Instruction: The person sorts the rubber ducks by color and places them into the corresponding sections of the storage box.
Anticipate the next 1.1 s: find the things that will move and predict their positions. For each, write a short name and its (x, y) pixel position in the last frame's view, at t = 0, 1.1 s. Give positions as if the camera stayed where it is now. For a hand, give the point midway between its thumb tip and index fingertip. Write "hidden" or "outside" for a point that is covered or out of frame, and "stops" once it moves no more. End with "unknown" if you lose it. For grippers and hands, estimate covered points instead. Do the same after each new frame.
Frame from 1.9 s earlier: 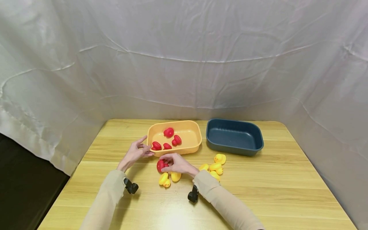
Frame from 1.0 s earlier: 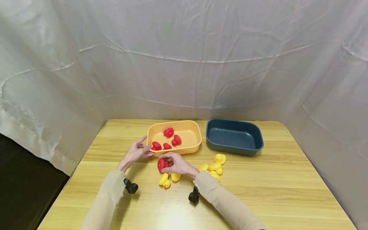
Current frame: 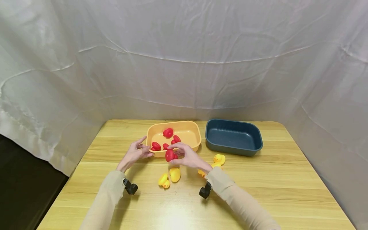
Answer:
red rubber duck: (171, 156) (187, 138)
right hand: (169, 156) (186, 138)

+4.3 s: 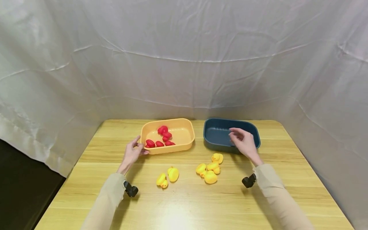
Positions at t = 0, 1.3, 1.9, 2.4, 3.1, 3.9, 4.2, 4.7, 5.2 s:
yellow rubber duck: (162, 181) (162, 181) (162, 181) (162, 180) (162, 172) (173, 151) (179, 144) (185, 134) (198, 127)
left hand: (143, 140) (162, 160) (163, 179) (163, 180) (165, 171) (176, 152) (181, 144) (187, 135) (200, 128)
right hand: (231, 132) (256, 139) stops

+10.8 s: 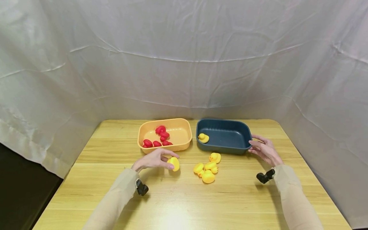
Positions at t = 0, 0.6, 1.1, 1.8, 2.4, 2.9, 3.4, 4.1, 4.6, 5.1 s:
yellow rubber duck: (174, 164) (176, 150) (179, 143) (189, 136) (200, 134) (206, 133) (211, 135) (228, 144) stops
left hand: (177, 163) (180, 150) (183, 142) (191, 135) (201, 133) (207, 132) (213, 133) (216, 134) (212, 143) (206, 157)

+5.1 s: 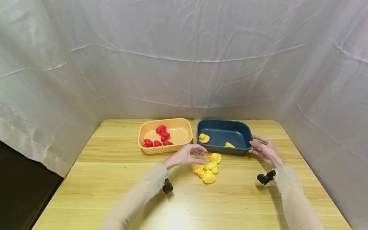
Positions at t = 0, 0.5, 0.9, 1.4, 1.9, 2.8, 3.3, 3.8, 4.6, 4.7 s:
yellow rubber duck: (200, 170) (200, 170) (200, 170) (200, 170) (200, 170) (199, 165) (201, 159) (202, 152) (206, 141) (207, 140)
left hand: (206, 157) (201, 164) (201, 167) (202, 168) (203, 169) (202, 164) (202, 159) (203, 152) (206, 140) (208, 139)

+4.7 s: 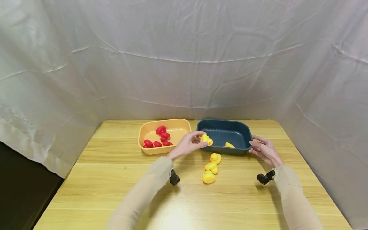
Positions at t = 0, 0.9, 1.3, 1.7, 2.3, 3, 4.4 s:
yellow rubber duck: (206, 140) (212, 135) (214, 136) (216, 138) stops
left hand: (207, 139) (214, 135) (217, 135) (219, 135) (218, 136) (213, 154) (208, 177)

